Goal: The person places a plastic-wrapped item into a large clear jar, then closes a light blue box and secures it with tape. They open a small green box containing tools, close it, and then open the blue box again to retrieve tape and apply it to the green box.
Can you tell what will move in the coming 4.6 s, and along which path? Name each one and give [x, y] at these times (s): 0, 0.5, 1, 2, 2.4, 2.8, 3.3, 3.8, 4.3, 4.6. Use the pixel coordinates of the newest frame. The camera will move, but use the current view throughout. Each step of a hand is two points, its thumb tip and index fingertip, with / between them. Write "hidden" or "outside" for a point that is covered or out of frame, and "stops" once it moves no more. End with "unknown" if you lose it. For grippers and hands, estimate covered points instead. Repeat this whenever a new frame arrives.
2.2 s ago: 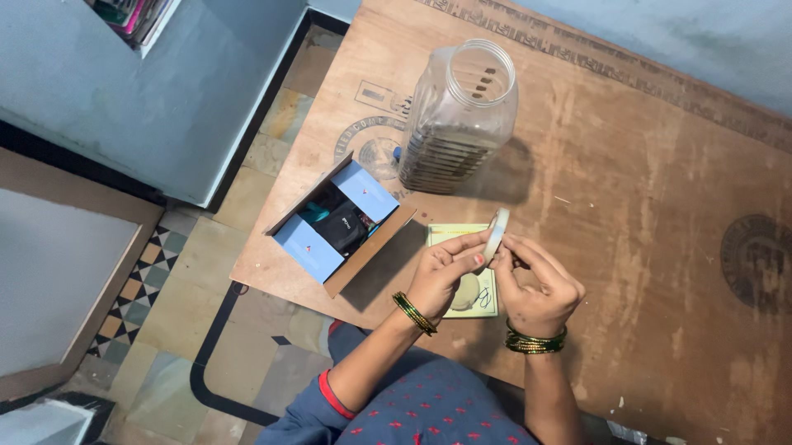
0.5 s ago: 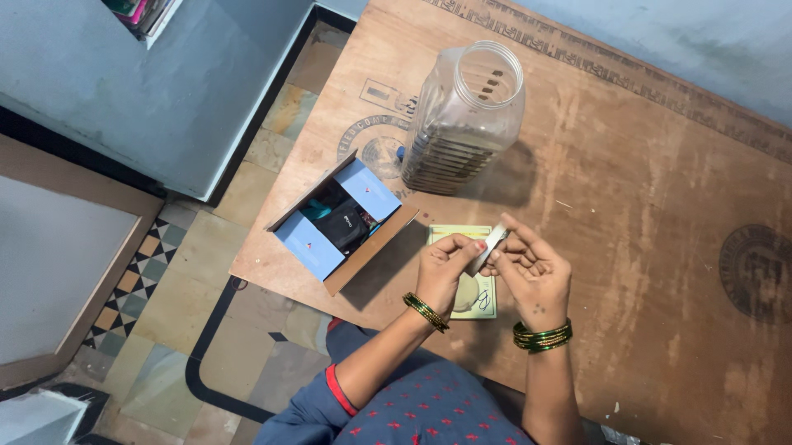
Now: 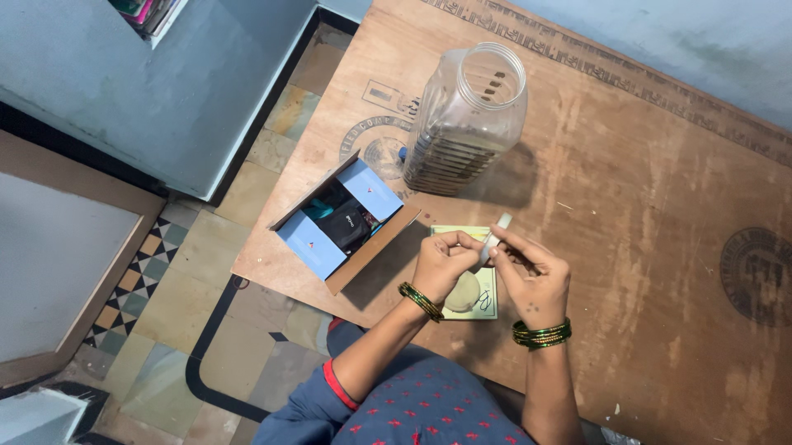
roll of clear tape: [495, 237] [489, 236] [481, 235] [474, 231] [461, 224] [456, 227] [465, 232] [459, 224] [449, 209] [448, 214]
left hand: [481, 251]/[483, 252] [476, 250]/[470, 252] [464, 244]/[461, 252] [477, 256]/[484, 234] [472, 257]/[474, 233] [466, 259]/[469, 232] [470, 256]/[470, 224] [465, 246]/[470, 231] [463, 250]/[468, 233] [462, 256]/[465, 232]
right hand: [493, 251]/[497, 226] [482, 250]/[483, 229] [474, 251]/[475, 231] [499, 246]/[497, 230] [485, 245]/[492, 235] [479, 245]/[488, 238] [485, 249]/[485, 246] [482, 249]/[482, 245] [472, 248]/[467, 245] [467, 254]/[475, 231]

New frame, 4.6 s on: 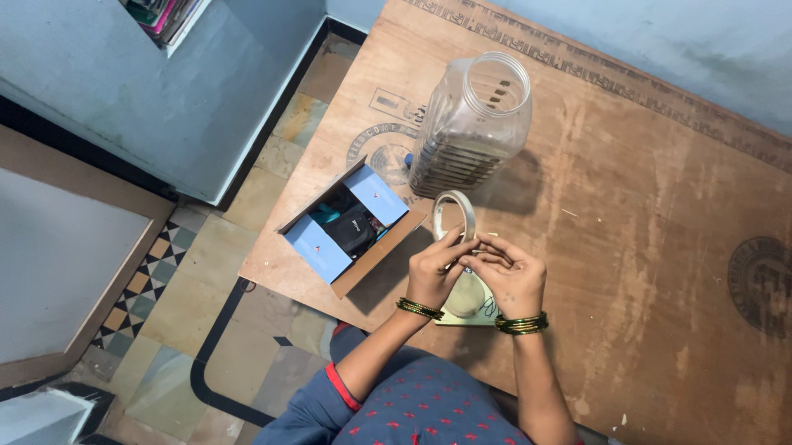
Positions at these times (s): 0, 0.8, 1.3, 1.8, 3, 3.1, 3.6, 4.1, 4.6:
roll of clear tape: [454, 219] [455, 238] [460, 272] [453, 288] [447, 276] [446, 276] [447, 274] [442, 284] [445, 293]
left hand: [467, 260]/[471, 236] [466, 256]/[462, 220] [467, 279]/[482, 252] [469, 278]/[485, 256] [451, 279]/[450, 267] [452, 275]/[449, 269] [452, 274]/[449, 270] [452, 266]/[448, 266] [447, 261]/[451, 264]
right hand: [472, 258]/[481, 236] [476, 251]/[478, 247] [499, 246]/[499, 245] [495, 243]/[496, 241] [459, 277]/[466, 269] [461, 276]/[468, 268] stops

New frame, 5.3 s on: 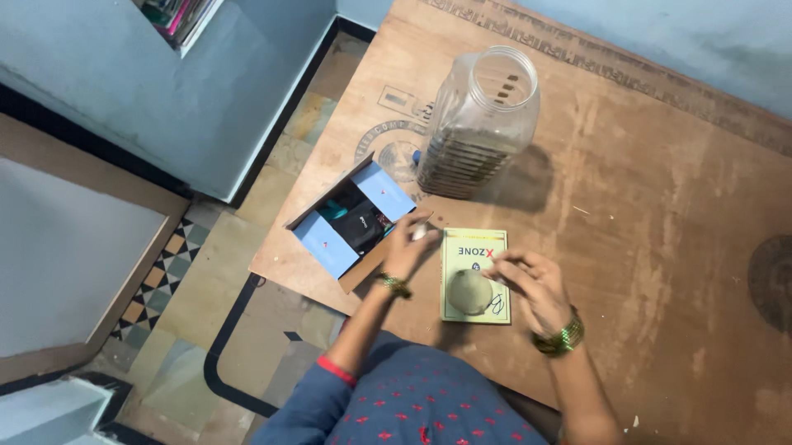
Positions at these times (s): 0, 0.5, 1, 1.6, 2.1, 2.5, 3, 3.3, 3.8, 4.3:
roll of clear tape: [422, 231] [450, 228] [453, 242] [469, 263] [459, 259] [455, 284] [452, 268] [447, 272] [436, 298] [437, 299]
left hand: [436, 234]/[429, 217] [472, 241]/[460, 207] [466, 255]/[468, 223] [482, 279]/[480, 222] [469, 263]/[451, 215] [472, 277]/[481, 252] [465, 281]/[471, 246] [458, 284]/[466, 240] [447, 277]/[445, 283] [447, 276]/[447, 286]
right hand: [507, 268]/[500, 260] [460, 268]/[467, 236] [489, 253]/[496, 221] [481, 240]/[482, 235] [488, 244]/[490, 240] [490, 241]/[491, 232] [475, 274]/[463, 262] [465, 267]/[467, 263] [455, 290]/[461, 285] [456, 286]/[457, 286]

